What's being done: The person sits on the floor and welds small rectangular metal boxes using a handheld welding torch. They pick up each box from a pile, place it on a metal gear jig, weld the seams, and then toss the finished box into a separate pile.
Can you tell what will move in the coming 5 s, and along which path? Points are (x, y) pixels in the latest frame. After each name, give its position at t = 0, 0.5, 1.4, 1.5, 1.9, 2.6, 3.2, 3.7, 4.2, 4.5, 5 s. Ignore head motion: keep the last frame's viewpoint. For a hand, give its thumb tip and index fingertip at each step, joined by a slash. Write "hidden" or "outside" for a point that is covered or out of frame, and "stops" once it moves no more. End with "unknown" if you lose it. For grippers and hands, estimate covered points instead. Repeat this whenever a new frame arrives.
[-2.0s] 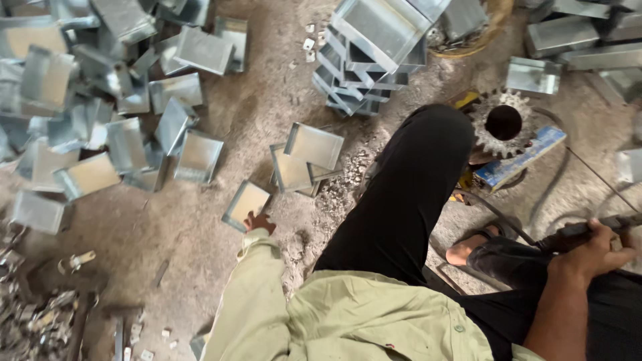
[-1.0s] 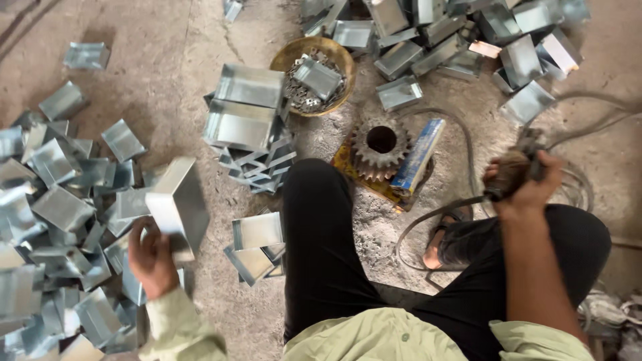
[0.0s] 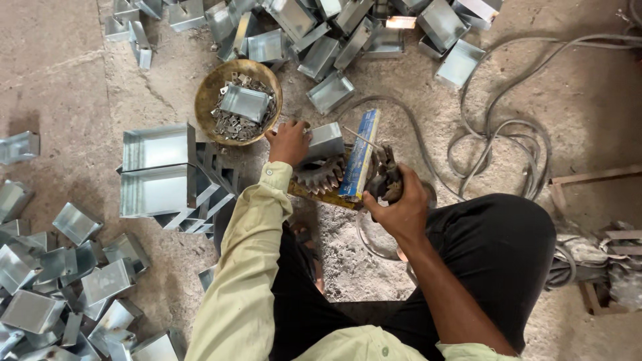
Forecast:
handheld welding torch: (385, 176) (378, 177) (381, 178) (381, 177) (381, 176) (389, 172) (391, 175) (372, 186) stops
small rectangular metal box: (315, 143) (315, 153) (315, 153) (315, 153) (315, 153) (319, 152) (302, 134) (302, 144) stops
left hand: (308, 136)/(305, 126) (280, 123)/(278, 112) (278, 122)/(276, 115) (277, 122)/(277, 115) (277, 120)/(277, 114) (307, 133)/(292, 115) (298, 135)/(297, 134) (299, 144)/(302, 146) stops
right hand: (366, 192)/(395, 166) (359, 193)/(387, 163) (362, 193)/(388, 166) (362, 192)/(387, 165) (363, 190)/(385, 165) (367, 187)/(396, 161) (368, 189)/(396, 169) (354, 200)/(379, 178) stops

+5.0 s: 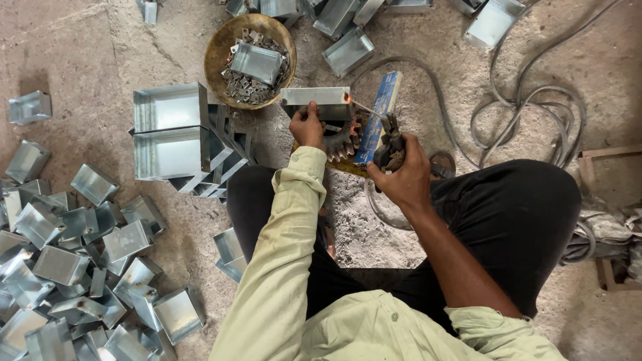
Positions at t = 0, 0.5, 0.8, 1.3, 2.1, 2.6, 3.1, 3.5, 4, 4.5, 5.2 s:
handheld welding torch: (391, 145) (394, 144) (399, 144) (404, 143) (402, 142) (395, 141) (401, 139) (397, 142) (400, 141) (406, 139) (394, 141)
small rectangular metal box: (315, 102) (317, 100) (319, 98) (317, 111) (326, 116) (328, 116) (328, 116) (328, 116) (328, 116) (327, 116) (318, 103)
left hand: (312, 102)/(315, 108) (315, 100)/(317, 106) (315, 99)/(316, 105) (314, 102)/(318, 105) (331, 104)/(330, 91) (295, 80)/(284, 54) (266, 86)/(261, 65) (268, 99)/(268, 72) (268, 95)/(264, 67) (331, 121)/(326, 98) (310, 103)/(314, 104)
right hand: (371, 163)/(395, 139) (372, 160)/(395, 139) (375, 158)/(398, 137) (380, 159)/(409, 135) (378, 158)/(407, 136) (374, 158)/(402, 134) (379, 156)/(403, 134) (375, 159)/(401, 135) (379, 157)/(396, 137) (381, 153)/(410, 132) (372, 157)/(399, 134)

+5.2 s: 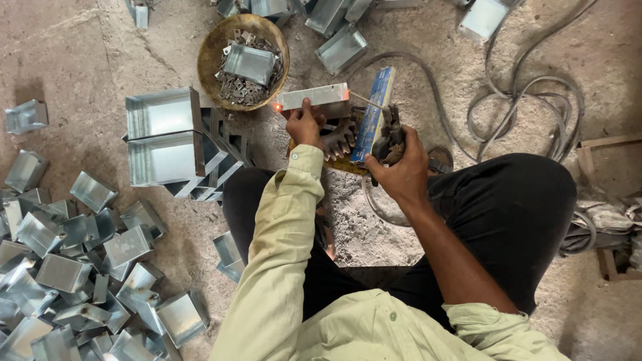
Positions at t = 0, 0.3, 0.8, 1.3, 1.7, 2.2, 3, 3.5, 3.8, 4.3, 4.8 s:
handheld welding torch: (390, 137) (390, 137) (391, 135) (391, 136) (395, 134) (402, 131) (402, 129) (396, 119) (394, 118) (406, 127) (399, 136)
small rectangular metal box: (313, 101) (313, 102) (315, 100) (314, 99) (316, 96) (315, 100) outside (113, 201) stops
small rectangular metal box: (227, 248) (227, 248) (227, 248) (227, 248) (227, 248) (227, 248) (227, 248) (226, 240) (226, 239) (101, 208) (304, 117)
left hand: (306, 101)/(310, 102) (308, 105)/(312, 104) (307, 101)/(313, 104) (308, 101)/(313, 104) (311, 96)/(316, 105) (311, 98)/(315, 100) (28, 204)/(22, 182) (261, 260)/(259, 252) (243, 244)/(245, 236) (161, 205)/(120, 209) (313, 113)/(324, 89)
right hand: (368, 155)/(395, 130) (368, 155)/(393, 133) (370, 154)/(392, 130) (369, 154)/(393, 131) (375, 150)/(391, 130) (378, 148)/(400, 125) (380, 139)/(406, 119) (377, 133)/(398, 119) (376, 133)/(397, 118) (379, 137)/(404, 120) (373, 146)/(413, 122)

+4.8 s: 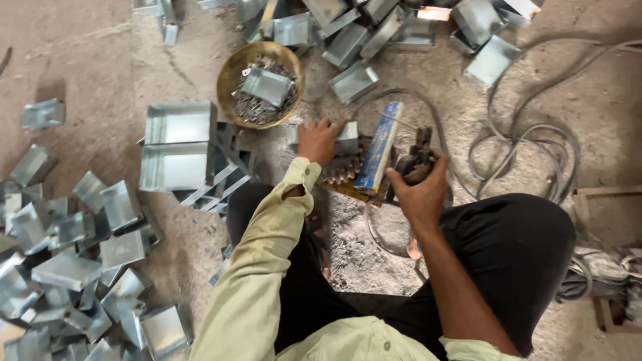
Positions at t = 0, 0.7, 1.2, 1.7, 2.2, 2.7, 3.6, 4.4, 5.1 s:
handheld welding torch: (414, 163) (398, 164) (398, 163) (400, 164) (398, 165) (399, 165) (415, 163) (402, 166) (405, 164)
small rectangular metal box: (325, 137) (331, 137) (333, 134) (333, 134) (333, 134) (333, 134) (329, 105) (331, 126) (332, 123)
left hand: (331, 136)/(344, 116) (340, 144)/(340, 112) (302, 93)/(295, 77) (295, 90)/(288, 77) (295, 89)/(286, 76) (293, 85)/(284, 72) (335, 121)/(324, 111) (323, 128)/(323, 130) (294, 117)/(290, 118)
right hand: (389, 170)/(428, 151) (375, 177)/(408, 152) (376, 178)/(407, 152) (378, 178)/(410, 152) (378, 179)/(407, 153) (380, 177)/(406, 153) (389, 174)/(426, 154) (383, 180)/(411, 153) (387, 178)/(409, 153)

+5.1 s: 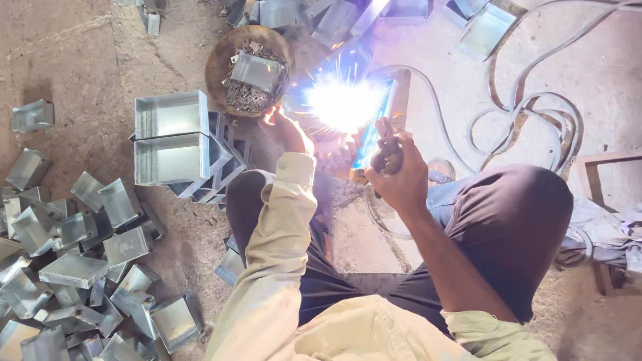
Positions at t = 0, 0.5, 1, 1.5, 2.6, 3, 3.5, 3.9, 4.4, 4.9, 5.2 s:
handheld welding torch: (387, 150) (394, 144) (399, 143) (399, 143) (394, 142) (391, 144) (394, 144) (401, 141) (403, 142) (387, 146) (384, 146)
small rectangular metal box: (314, 111) (315, 113) (317, 118) (324, 122) (330, 127) (330, 127) (330, 127) (330, 127) (312, 107) (313, 113) (313, 114)
left hand: (275, 108)/(272, 109) (283, 114)/(288, 116) (318, 107)/(321, 107) (319, 120)/(324, 110) (297, 96)/(299, 88) (298, 100)/(299, 93) (296, 98)/(298, 92) (304, 102)/(298, 92) (313, 104)/(306, 102) (306, 114)/(305, 112) (306, 113)/(314, 119)
right hand: (370, 165)/(390, 138) (372, 161)/(401, 133) (376, 159)/(408, 132) (377, 158)/(410, 132) (375, 158)/(401, 129) (373, 161)/(402, 129) (375, 159)/(401, 131) (377, 157)/(408, 130) (378, 156)/(412, 130) (366, 163)/(397, 131) (364, 164)/(396, 130)

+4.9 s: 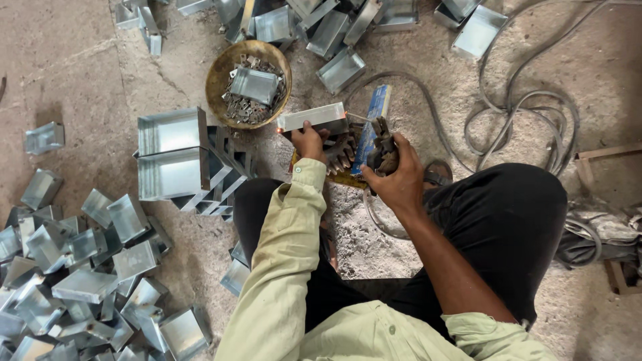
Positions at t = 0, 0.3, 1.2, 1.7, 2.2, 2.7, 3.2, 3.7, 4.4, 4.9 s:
handheld welding torch: (383, 148) (380, 148) (379, 145) (378, 144) (379, 145) (399, 153) (376, 147) (377, 142) (383, 139) (387, 136)
left hand: (306, 121)/(306, 120) (306, 120)/(314, 126) (307, 119)/(319, 129) (307, 120)/(319, 129) (308, 120)/(320, 128) (307, 120)/(319, 128) (305, 120)/(316, 128) stops
right hand: (364, 167)/(392, 133) (363, 167)/(392, 132) (361, 165)/(390, 131) (361, 164)/(386, 131) (362, 164)/(388, 133) (386, 149)/(412, 138) (365, 163)/(386, 126) (362, 164)/(388, 126) (365, 162)/(387, 124) (365, 156)/(396, 121)

